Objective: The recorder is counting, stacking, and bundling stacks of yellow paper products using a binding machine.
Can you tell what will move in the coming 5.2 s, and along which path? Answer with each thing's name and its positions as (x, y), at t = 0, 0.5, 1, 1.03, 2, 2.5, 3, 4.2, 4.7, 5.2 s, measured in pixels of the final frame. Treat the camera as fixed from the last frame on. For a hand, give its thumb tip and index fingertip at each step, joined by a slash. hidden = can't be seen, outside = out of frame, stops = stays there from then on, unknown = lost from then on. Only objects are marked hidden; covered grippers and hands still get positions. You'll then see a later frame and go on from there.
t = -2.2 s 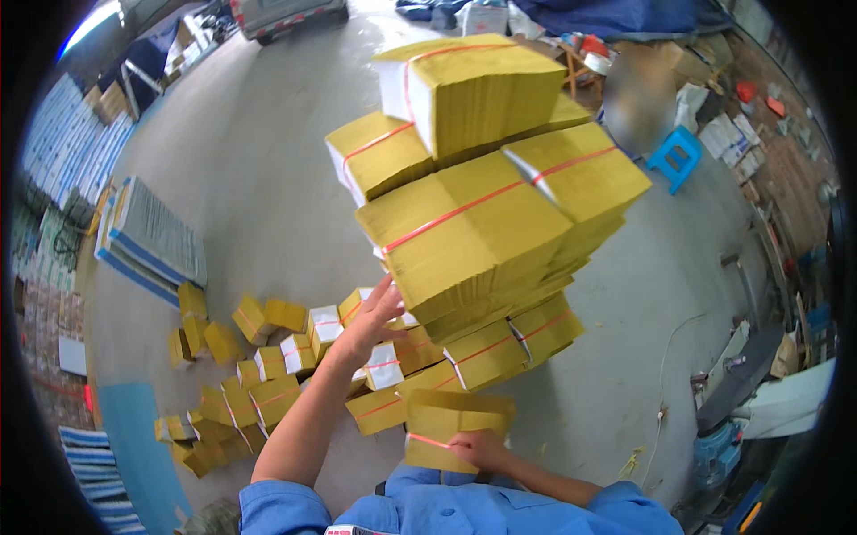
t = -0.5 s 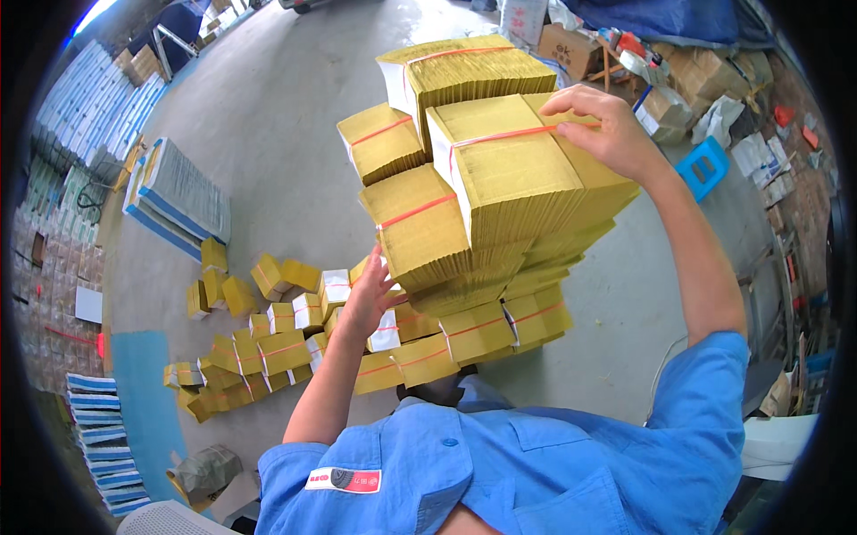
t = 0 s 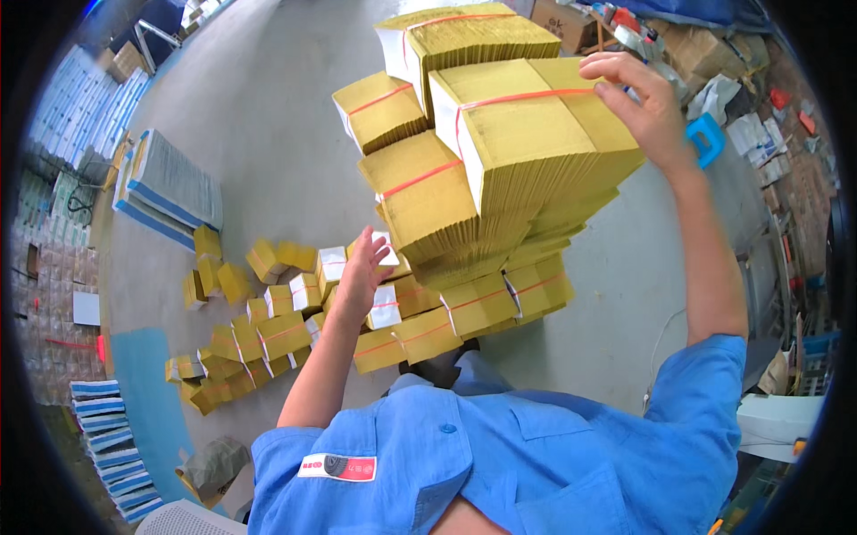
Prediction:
left hand: (363, 233)/(369, 231) (364, 330)/(365, 328) (348, 433)/(348, 432) (358, 436)/(359, 435) (484, 525)/(474, 521) outside/(506, 534) (513, 528)/(510, 523) outside outside outside
right hand: (601, 89)/(591, 78) (492, 342)/(488, 338) (512, 371)/(509, 374) (518, 368)/(514, 370) (535, 410)/(533, 412) (550, 452)/(547, 452) (566, 454)/(564, 453) outside outside outside

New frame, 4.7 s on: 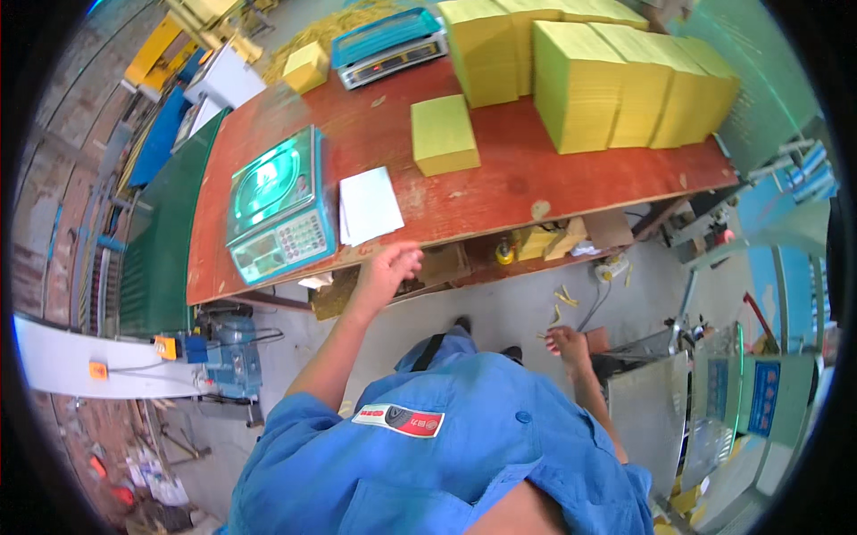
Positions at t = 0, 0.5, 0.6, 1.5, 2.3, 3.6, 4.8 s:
white paper sheet: (371, 205) (372, 203) (372, 208) (371, 212) (367, 214) (461, 92) (569, 49)
white paper sheet: hidden hidden hidden hidden (379, 206) (554, 199) (591, 201)
left hand: (414, 255)/(417, 248) (394, 220)/(379, 199) (391, 216)/(376, 202) (377, 202)/(374, 208) (378, 207)/(368, 201) (441, 95)/(434, 43) (556, 17)/(554, 3)
right hand: (555, 332)/(547, 333) (431, 233)/(429, 224) (412, 220)/(408, 213) (396, 207)/(387, 207) (392, 208)/(383, 208) (574, 202)/(580, 203) (611, 201)/(612, 202)

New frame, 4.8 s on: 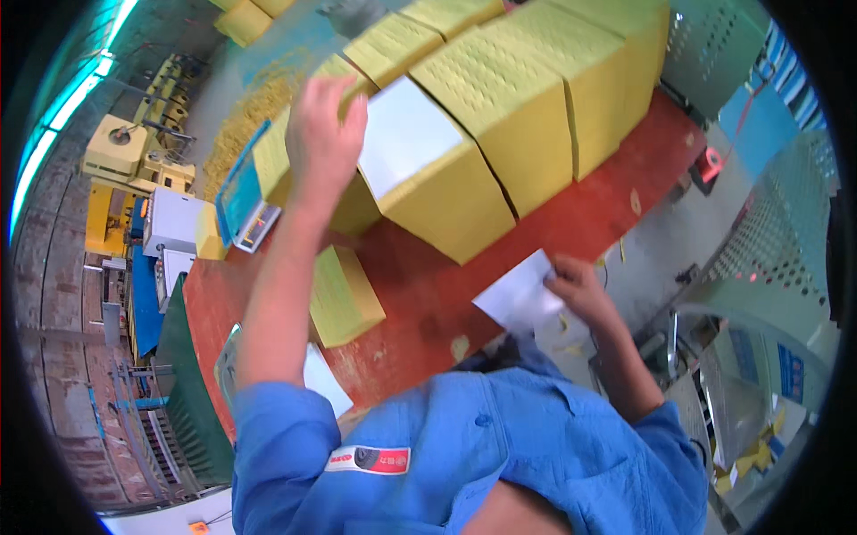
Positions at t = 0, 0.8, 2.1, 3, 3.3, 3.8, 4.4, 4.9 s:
thick yellow paper stack: (431, 177) (453, 317) (663, 413) (657, 463) (656, 463) (650, 459) (651, 461) (655, 469)
white paper sheet: (403, 135) (420, 319) hidden (682, 426) stops
white paper sheet: (520, 294) (534, 343) (650, 512) (662, 519) (659, 509) (653, 495) (656, 497) (666, 510)
left hand: (359, 105)/(347, 84) (420, 293)/(443, 258) (643, 430)/(644, 409) (673, 441)/(668, 433) stops
right hand: (544, 282)/(547, 281) (536, 345)/(529, 332) (658, 514)/(660, 506) (671, 511)/(676, 502) (671, 500)/(673, 492) (671, 493)/(668, 486) (670, 494)/(673, 487) (671, 513)/(674, 499)

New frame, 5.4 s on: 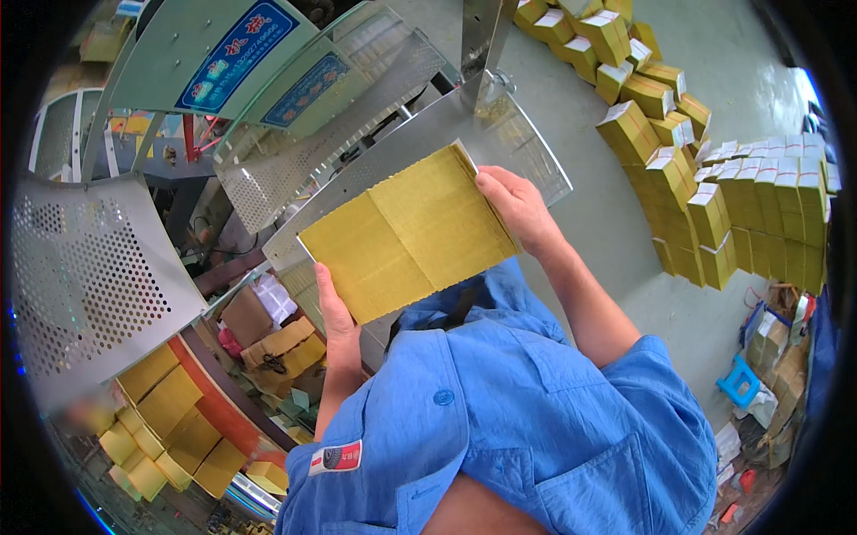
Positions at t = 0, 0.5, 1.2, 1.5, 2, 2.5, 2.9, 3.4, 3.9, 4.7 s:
thick yellow paper stack: (407, 234) (407, 235) (413, 238) (412, 236) (393, 185) (382, 168) (370, 149) (367, 133) (370, 132) (358, 136)
white paper sheet: (470, 162) (482, 172) (498, 186) (492, 184) hidden hidden hidden hidden hidden hidden
left hand: (315, 266)/(339, 245) (317, 265)/(341, 242) (324, 267)/(354, 243) (325, 261)/(352, 239) (318, 233)/(340, 207) (303, 209)/(328, 190) (293, 187)/(318, 167) (300, 174)/(316, 157) (314, 174)/(315, 154) (302, 160)/(318, 145)
right hand: (483, 181)/(474, 178) (484, 187)/(481, 184) (503, 182)/(483, 182) (492, 188)/(479, 183) (453, 120)/(435, 118) (441, 115)/(432, 115) (433, 95)/(420, 99) (437, 74)/(417, 76) (431, 74)/(411, 76) (400, 99)/(396, 97)

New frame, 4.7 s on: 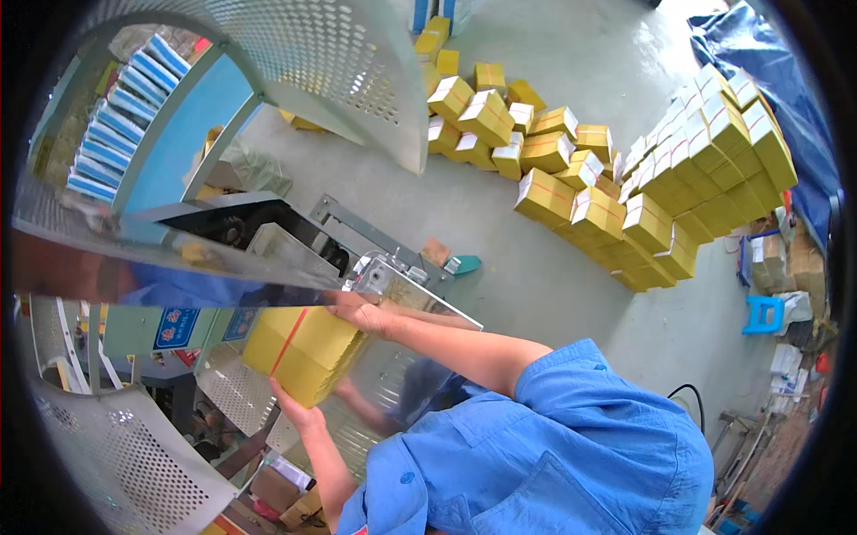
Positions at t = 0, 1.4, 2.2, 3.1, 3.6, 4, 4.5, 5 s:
thick yellow paper stack: (303, 348) (338, 385) (512, 366) (592, 277) (622, 252) (631, 234) stops
white paper sheet: hidden (345, 336) (580, 348) (640, 281) (662, 258) (667, 237) stops
left hand: (269, 380)/(276, 360) (278, 411)/(298, 388) (494, 348)/(505, 339) (614, 231)/(601, 242) (644, 217)/(630, 221) (647, 212)/(637, 213) (647, 215)/(641, 209) (648, 217)/(643, 204)
right hand: (321, 309)/(318, 302) (360, 337)/(351, 329) (584, 339)/(575, 335) (644, 278)/(633, 274) (666, 256)/(658, 252) (673, 237)/(667, 235) stops

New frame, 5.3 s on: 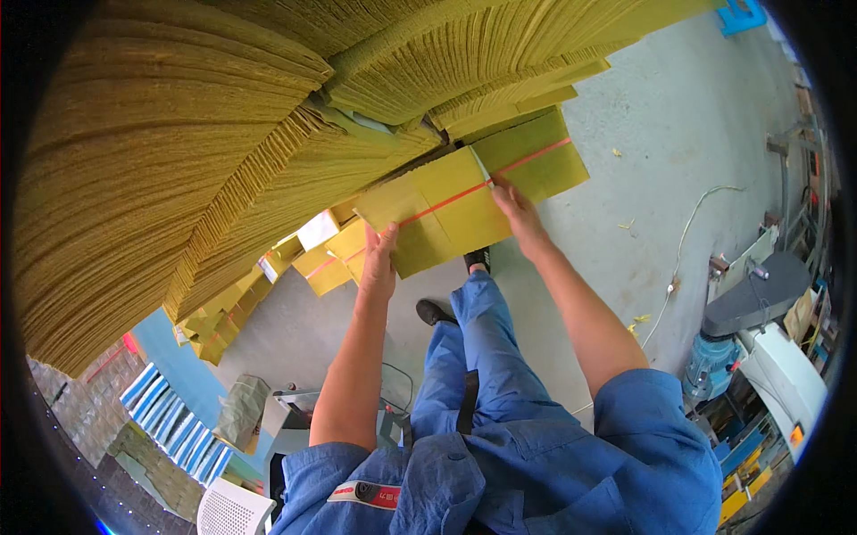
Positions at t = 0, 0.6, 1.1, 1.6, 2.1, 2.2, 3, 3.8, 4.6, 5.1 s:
thick yellow paper stack: (433, 211) (422, 202) (438, 173) hidden hidden hidden hidden hidden hidden hidden
left hand: (396, 227)/(380, 207) (392, 214)/(366, 199) (401, 403)/(371, 396) (490, 493)/(495, 490) (507, 528)/(510, 522) outside outside outside stops
right hand: (496, 187)/(490, 175) (475, 189)/(484, 160) (537, 312)/(544, 317) (416, 407)/(420, 399) (441, 496)/(445, 490) (447, 504)/(451, 498) outside outside stops

